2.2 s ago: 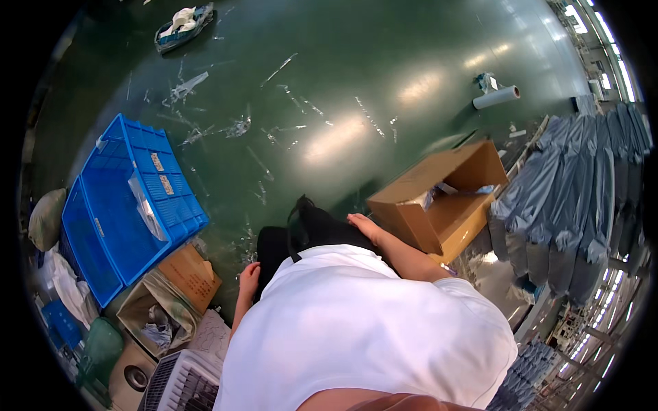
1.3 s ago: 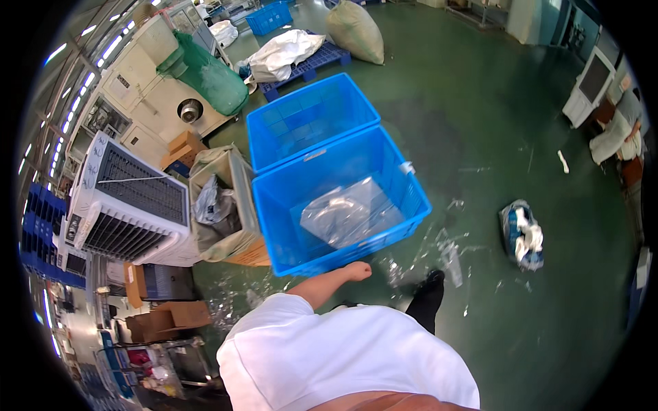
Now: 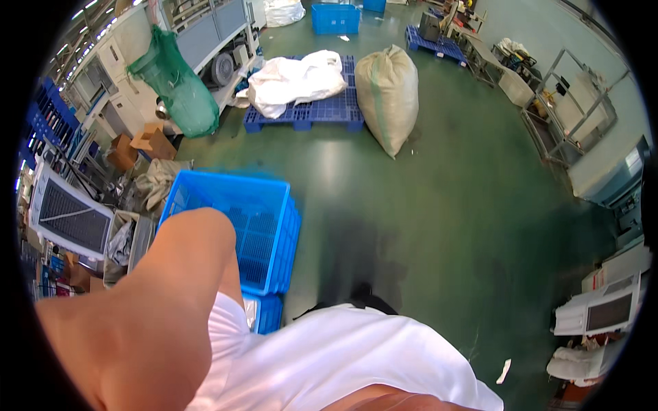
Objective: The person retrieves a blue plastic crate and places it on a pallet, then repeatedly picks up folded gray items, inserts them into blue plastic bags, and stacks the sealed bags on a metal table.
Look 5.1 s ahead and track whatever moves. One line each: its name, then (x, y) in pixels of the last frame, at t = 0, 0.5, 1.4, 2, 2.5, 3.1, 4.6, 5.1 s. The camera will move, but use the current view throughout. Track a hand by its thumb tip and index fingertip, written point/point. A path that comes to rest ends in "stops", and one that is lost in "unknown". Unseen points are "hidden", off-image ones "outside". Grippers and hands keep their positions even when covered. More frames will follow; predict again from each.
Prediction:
white woven sack: (283, 84) (283, 84) (282, 84) (277, 74) (273, 70) (284, 75) (270, 91) (303, 113)
bundle of gray plastic bags: hidden hidden hidden hidden hidden hidden (228, 54) (264, 117)
blue plastic tie strip: hidden hidden hidden hidden hidden hidden (235, 59) (275, 109)
right hand: (411, 343)/(411, 344) (375, 155)/(375, 154) (312, 83)/(308, 81) (285, 59)/(288, 64) (294, 53)/(293, 51) (265, 96)/(262, 98) (278, 63)/(278, 64) (276, 109)/(273, 113)

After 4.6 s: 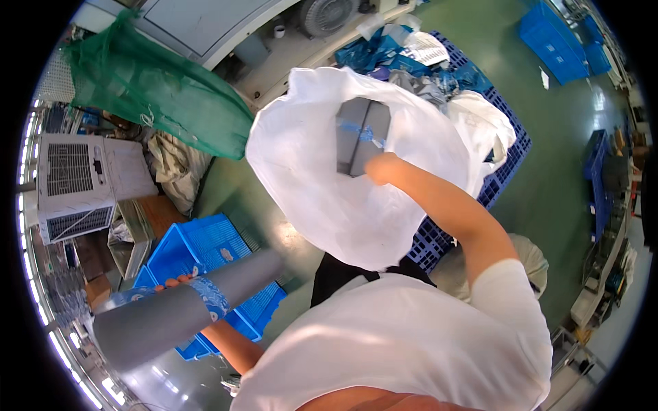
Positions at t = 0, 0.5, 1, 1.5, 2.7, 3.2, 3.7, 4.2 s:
white woven sack: (344, 175) (389, 192) (391, 150) (256, 275) stops
bundle of gray plastic bags: (185, 310) (270, 291) (298, 311) (320, 352) (300, 403) (255, 406) (198, 394) (152, 352)
bundle of gray plastic bags: (362, 137) (363, 177) (364, 239) (362, 326) (216, 410) (181, 403) (149, 373) (115, 342)
blue plastic tie strip: (209, 296) (285, 302) (312, 318) hidden hidden hidden hidden hidden
left hand: (176, 309)/(167, 281) (270, 297)/(266, 298) (295, 314)/(290, 314) (331, 357)/(327, 360) (301, 404)/(308, 405) (260, 406)/(267, 409) (203, 397)/(207, 400) (157, 358)/(159, 360)
right hand: (378, 179)/(378, 178) (353, 170)/(347, 168) (383, 151)/(374, 148) (401, 298)/(390, 277) (219, 406)/(212, 405) (182, 401)/(175, 397) (154, 372)/(150, 368) (118, 341)/(114, 335)

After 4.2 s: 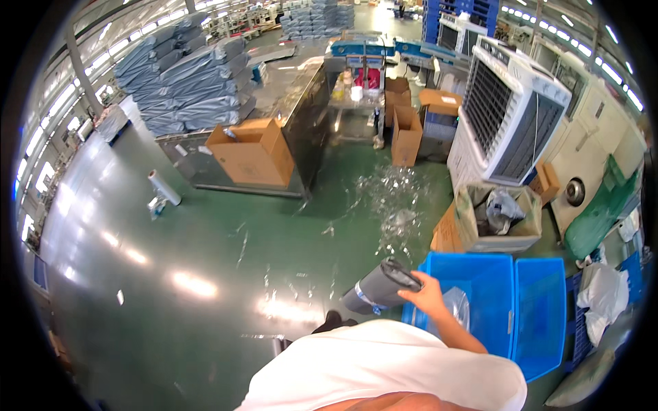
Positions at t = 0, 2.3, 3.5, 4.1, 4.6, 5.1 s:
bundle of gray plastic bags: (281, 346) (267, 105) (282, 97) (282, 89) stops
bundle of gray plastic bags: (378, 288) (285, 73) stops
blue plastic tie strip: hidden (271, 108) (277, 97) (280, 90) stops
left hand: (290, 365)/(279, 367) (270, 106)/(259, 108) (283, 103)/(283, 107) (286, 88)/(288, 91) (289, 94)/(288, 97) (287, 93)/(286, 95)
right hand: (399, 295)/(407, 277) (298, 89)/(295, 89) (283, 98)/(284, 100) (287, 93)/(287, 95) (284, 98)/(286, 100) outside

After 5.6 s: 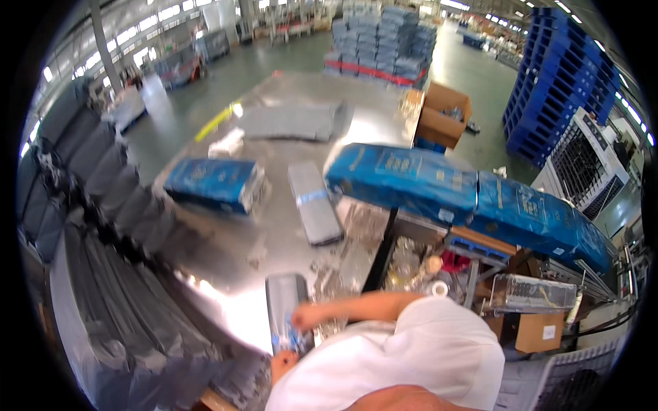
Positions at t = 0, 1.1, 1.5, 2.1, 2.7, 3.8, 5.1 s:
bundle of gray plastic bags: (289, 313) (287, 300) (288, 313) (293, 332) (296, 326) (270, 329) (253, 333)
blue plastic tie strip: (291, 335) (297, 328) (300, 326) (297, 333) (299, 322) (303, 346) hidden
blue Manhua tissue pack: (403, 183) (342, 155) (315, 145) stops
left hand: (297, 354)/(298, 358) (323, 275)/(326, 278) (277, 329)/(267, 323) (302, 361)/(290, 359) (299, 327)/(281, 326) (301, 357)/(291, 347) (244, 323)/(252, 306)
right hand: (300, 324)/(297, 319) (383, 162)/(402, 148) (344, 164)/(343, 150) (319, 338)/(320, 333) (312, 319)/(317, 322) (307, 343)/(295, 335) (279, 328)/(271, 317)

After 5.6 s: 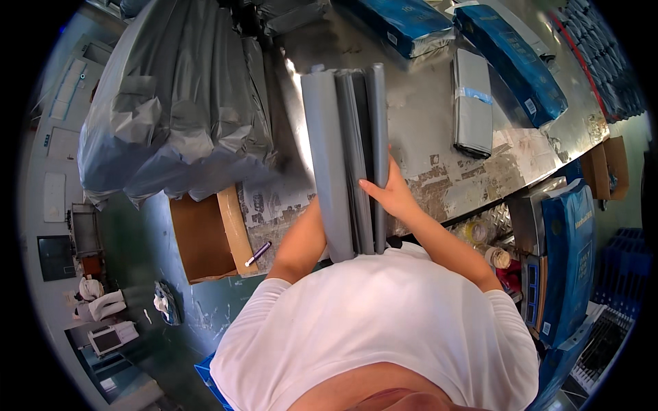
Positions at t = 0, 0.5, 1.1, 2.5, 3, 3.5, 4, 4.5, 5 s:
bundle of gray plastic bags: (347, 162) (372, 155) (442, 113) (283, 58) (334, 85) (344, 97) (342, 89) (337, 101) (348, 98)
left hand: (349, 140)/(373, 130) (345, 135)/(364, 128) (339, 141)/(348, 135) unknown
right hand: (363, 182)/(378, 147) (398, 141)/(395, 129) (537, 65)/(526, 43) (413, 183)/(409, 177) (412, 170)/(410, 168) (415, 167)/(423, 168) (393, 158)/(390, 121) (405, 156)/(394, 146) (471, 144)/(481, 141)

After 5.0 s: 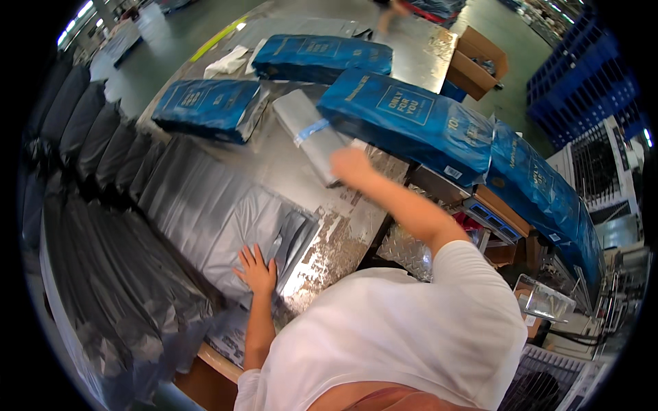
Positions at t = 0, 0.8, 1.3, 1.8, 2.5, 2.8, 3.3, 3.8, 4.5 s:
blue Manhua tissue pack: (406, 121) (404, 119) (343, 139) (239, 236) (259, 249) (250, 306) (249, 314) (280, 266) (308, 295)
left hand: (269, 261)/(252, 246) (269, 267)/(252, 251) (268, 271)/(251, 256) (266, 271)/(253, 263) (263, 312)/(266, 294) (258, 368)/(209, 353) (226, 375)/(216, 359) (276, 318)/(277, 302) (240, 297)/(237, 291)
right hand: (334, 175)/(340, 165) (389, 121)/(394, 122) (317, 132)/(323, 131) (289, 198)/(285, 184) (335, 265)/(328, 245) (315, 299)/(306, 246) (334, 274)/(321, 284) (320, 259)/(316, 247) (288, 228)/(287, 219)

